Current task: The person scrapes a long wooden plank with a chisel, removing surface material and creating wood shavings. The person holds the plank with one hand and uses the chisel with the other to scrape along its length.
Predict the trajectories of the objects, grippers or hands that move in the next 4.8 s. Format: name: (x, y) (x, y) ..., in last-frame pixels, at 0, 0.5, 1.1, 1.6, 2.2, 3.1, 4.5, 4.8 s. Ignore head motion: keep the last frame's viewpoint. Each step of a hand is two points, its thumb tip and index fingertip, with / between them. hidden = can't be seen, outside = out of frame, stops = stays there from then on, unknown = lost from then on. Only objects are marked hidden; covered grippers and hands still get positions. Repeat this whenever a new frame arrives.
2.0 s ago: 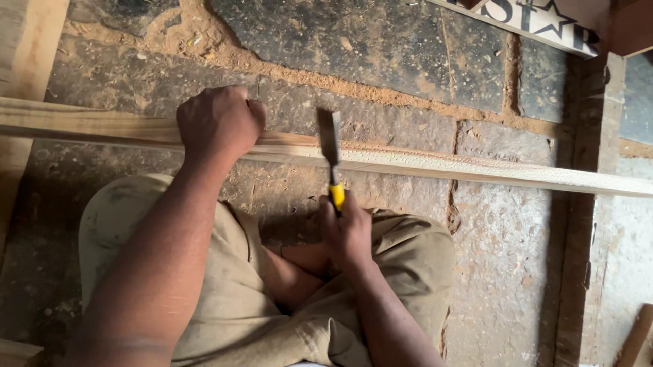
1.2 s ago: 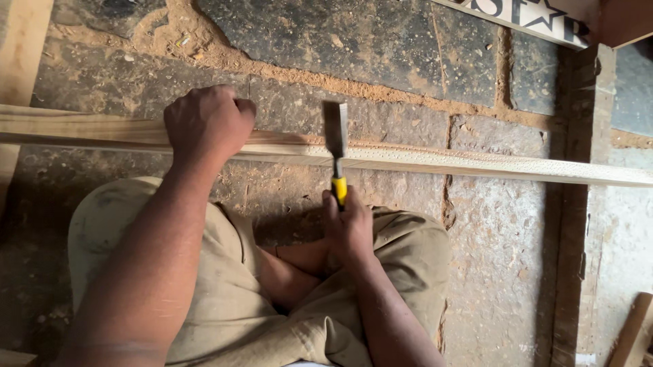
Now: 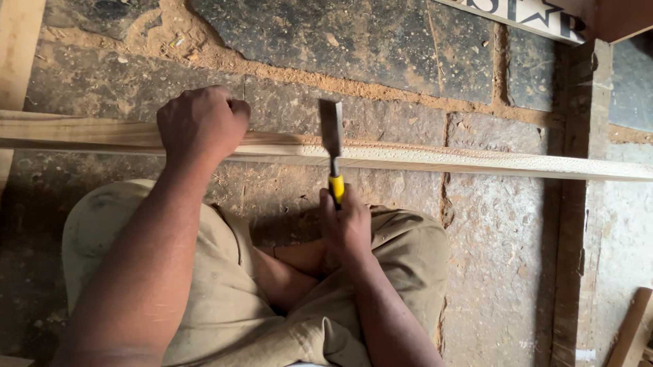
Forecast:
wide chisel with yellow and black handle: (335, 165) (453, 198) (450, 183) (381, 197) (326, 177) (367, 175) (361, 182) (402, 207)
long narrow pale wooden plank: (318, 150) (359, 147) (418, 153) (332, 161) (317, 158) (326, 157) stops
left hand: (238, 105)/(227, 122) (270, 161)/(231, 124) (281, 180)/(236, 161) (260, 107)/(233, 118) (243, 124)/(220, 147) (248, 117)/(225, 138) (247, 120)/(227, 143) (247, 123)/(227, 144)
right hand: (327, 195)/(335, 197) (435, 184)/(430, 176) (441, 174)/(436, 169) (350, 202)/(349, 203) (319, 200)/(324, 206) (345, 197)/(343, 199) (347, 195)/(344, 200) (367, 207)/(359, 209)

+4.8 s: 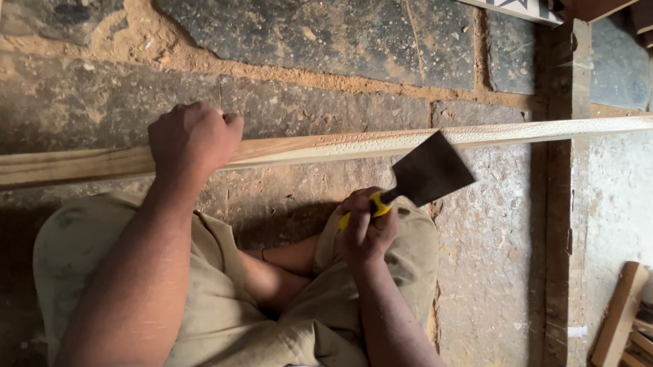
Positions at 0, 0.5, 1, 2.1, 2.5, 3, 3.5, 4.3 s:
wide chisel with yellow and black handle: (394, 193) (348, 174) (348, 161) (347, 169) (345, 174) (334, 160) (357, 166) (326, 160)
right hand: (359, 196)/(351, 198) (338, 194)/(339, 195) (340, 192)/(343, 198) (328, 182)/(329, 185) (322, 185)/(324, 188) (328, 192)/(331, 198) (339, 194)/(338, 197) (318, 191)/(323, 198)

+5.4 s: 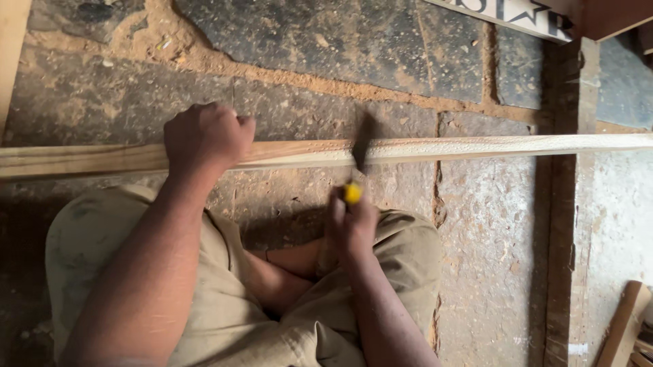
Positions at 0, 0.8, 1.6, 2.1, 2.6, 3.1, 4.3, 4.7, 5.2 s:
wide chisel with yellow and black handle: (356, 174) (378, 201) (381, 209) (331, 179) (338, 171) (361, 181) (331, 168) (329, 159) (352, 176)
long narrow pale wooden plank: (326, 153) (325, 152) (326, 153) (325, 155) (325, 150) (325, 153) (318, 152) (317, 147) (311, 154)
left hand: (245, 118)/(225, 135) (243, 117)/(226, 135) (248, 119)/(226, 140) (242, 120)/(224, 142) (242, 119)/(225, 141) (240, 117)/(221, 144) (244, 116)/(225, 142) (243, 116)/(224, 138) (241, 122)/(221, 149)
right hand: (337, 188)/(335, 191) (341, 199)/(340, 201) (340, 210)/(339, 209) (330, 203)/(334, 204) (332, 203)/(335, 207) (342, 205)/(343, 207) (319, 198)/(321, 206) (320, 193)/(325, 201) (325, 200)/(322, 203)

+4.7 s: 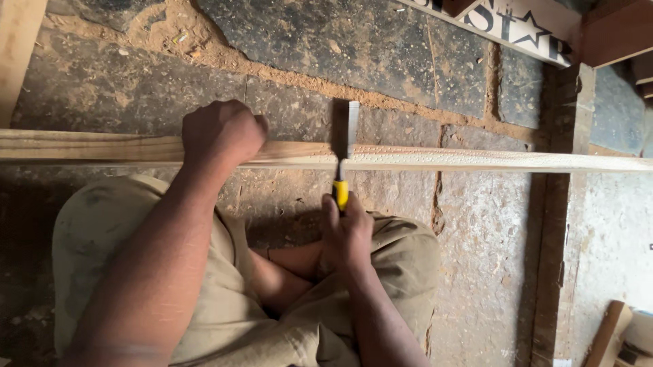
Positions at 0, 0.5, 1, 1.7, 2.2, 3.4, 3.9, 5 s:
wide chisel with yellow and black handle: (341, 168) (364, 186) (386, 206) (346, 168) (389, 195) (369, 186) (377, 216) (344, 178)
right hand: (331, 201)/(335, 208) (337, 207)/(334, 210) (347, 215)/(339, 217) (326, 197)/(328, 202) (350, 214)/(345, 212) (337, 208)/(333, 209) (333, 219)/(328, 220) (326, 207)/(329, 210)

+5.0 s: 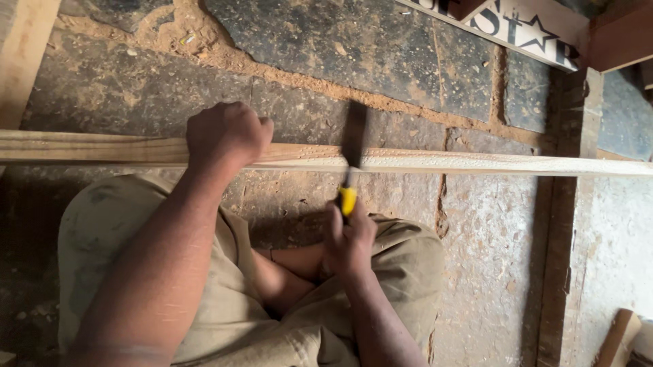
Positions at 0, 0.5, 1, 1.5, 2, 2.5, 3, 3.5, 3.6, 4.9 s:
wide chisel with yellow and black handle: (350, 175) (376, 199) (383, 225) (358, 199) (319, 173) (326, 168) (349, 179) (367, 192) (370, 202) (329, 182)
left hand: (263, 118)/(245, 142) (266, 122)/(246, 145) (264, 122)/(247, 139) (246, 107)/(229, 119) (247, 111)/(232, 127) (245, 115)/(229, 129) (243, 112)/(227, 133) (249, 116)/(235, 124) (249, 116)/(234, 123) (249, 115)/(233, 119)
right hand: (331, 203)/(334, 207) (339, 214)/(335, 216) (337, 223)/(332, 223) (323, 204)/(321, 204) (313, 198)/(316, 203) (315, 202)/(321, 206) (325, 207)/(326, 208) (330, 212)/(328, 212) (323, 207)/(324, 206) (308, 202)/(310, 204)

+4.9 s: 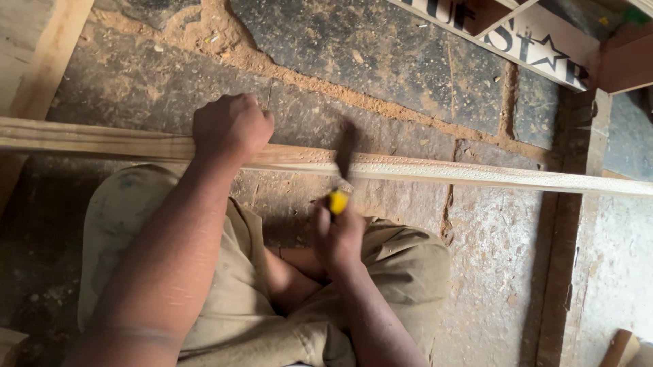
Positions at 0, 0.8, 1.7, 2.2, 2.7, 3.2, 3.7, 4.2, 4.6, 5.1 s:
wide chisel with yellow and black handle: (341, 181) (357, 218) (322, 181) (331, 175) (355, 175) (394, 193) (399, 176) (338, 158) (379, 175) (394, 196)
long narrow pale wooden plank: (339, 163) (337, 168) (341, 161) (343, 158) (341, 166) (345, 159) (335, 143) (310, 127) (347, 150) (356, 162)
left hand: (266, 112)/(249, 116) (265, 117)/(248, 122) (265, 111)/(247, 127) (266, 107)/(248, 118) (265, 112)/(244, 124) (282, 117)/(264, 119) (212, 183)/(179, 150) (207, 203)/(165, 205) (274, 101)/(258, 106) (296, 122)/(280, 129)
right hand: (320, 201)/(321, 202) (328, 220)/(330, 216) (323, 213)/(330, 212) (323, 207)/(330, 211) (335, 204)/(332, 207) (362, 214)/(357, 212) (382, 167)/(373, 160) (317, 152)/(308, 143) (358, 187)/(353, 199) (377, 208)/(374, 209)

